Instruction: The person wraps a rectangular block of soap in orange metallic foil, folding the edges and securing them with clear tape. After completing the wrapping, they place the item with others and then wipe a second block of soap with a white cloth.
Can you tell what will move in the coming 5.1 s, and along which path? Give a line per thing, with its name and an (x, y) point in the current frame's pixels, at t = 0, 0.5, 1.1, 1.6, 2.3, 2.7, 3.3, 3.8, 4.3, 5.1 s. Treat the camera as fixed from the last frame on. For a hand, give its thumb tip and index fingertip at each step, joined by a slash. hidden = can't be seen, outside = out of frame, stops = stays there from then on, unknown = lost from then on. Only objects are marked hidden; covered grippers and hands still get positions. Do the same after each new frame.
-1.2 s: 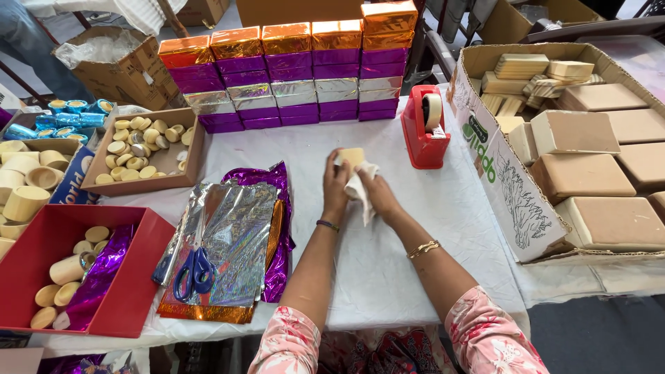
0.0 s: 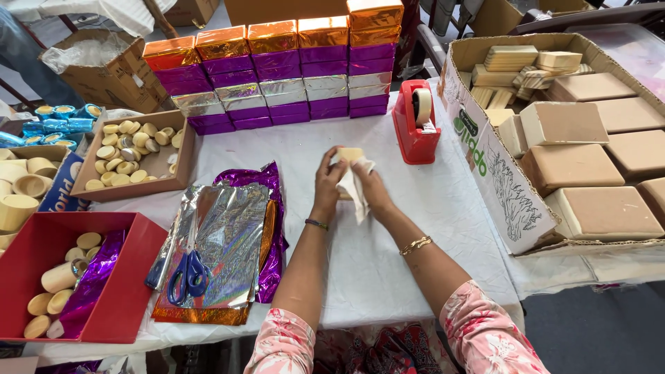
cream rectangular soap block: (348, 166) (355, 179) (344, 163) (360, 173) (331, 161) (356, 176) (359, 177) (332, 162) (354, 173) (356, 183)
white cloth: (356, 187) (367, 183) (367, 178) (377, 177) (343, 192) (369, 176) (374, 175) (346, 183) (368, 174) (369, 171)
left hand: (342, 160)/(341, 146) (356, 166)/(358, 154) (341, 159)/(323, 160) (362, 173)/(359, 171) (325, 159)/(316, 145) (357, 167)/(359, 152) (362, 170)/(359, 156) (327, 157)/(322, 147) (356, 166)/(356, 154) (358, 167)/(357, 158)
right hand: (358, 161)/(347, 167) (368, 156)/(357, 162) (371, 154)/(358, 159) (392, 150)/(379, 156) (338, 177)/(341, 168) (371, 155)/(364, 158) (372, 152)/(368, 152) (340, 171)/(340, 163) (369, 156)/(365, 154) (369, 155)/(360, 159)

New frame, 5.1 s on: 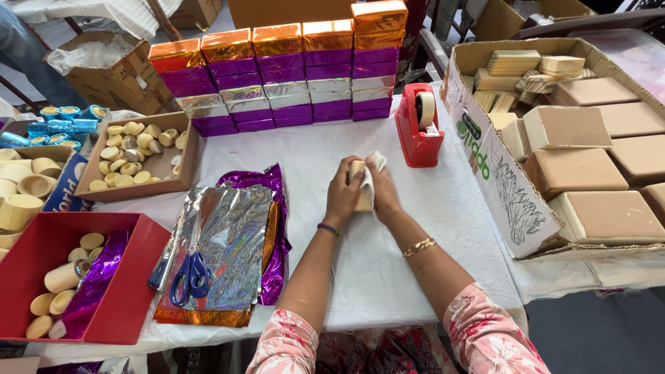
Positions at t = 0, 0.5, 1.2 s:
cream rectangular soap block: (359, 185) (344, 168) (338, 170)
white cloth: (372, 173) (353, 190) (348, 195)
left hand: (362, 169)/(361, 161) (341, 164)/(343, 156) (335, 163)/(336, 158)
right hand: (372, 157)/(364, 161) (349, 171)/(344, 166) (344, 174)/(339, 173)

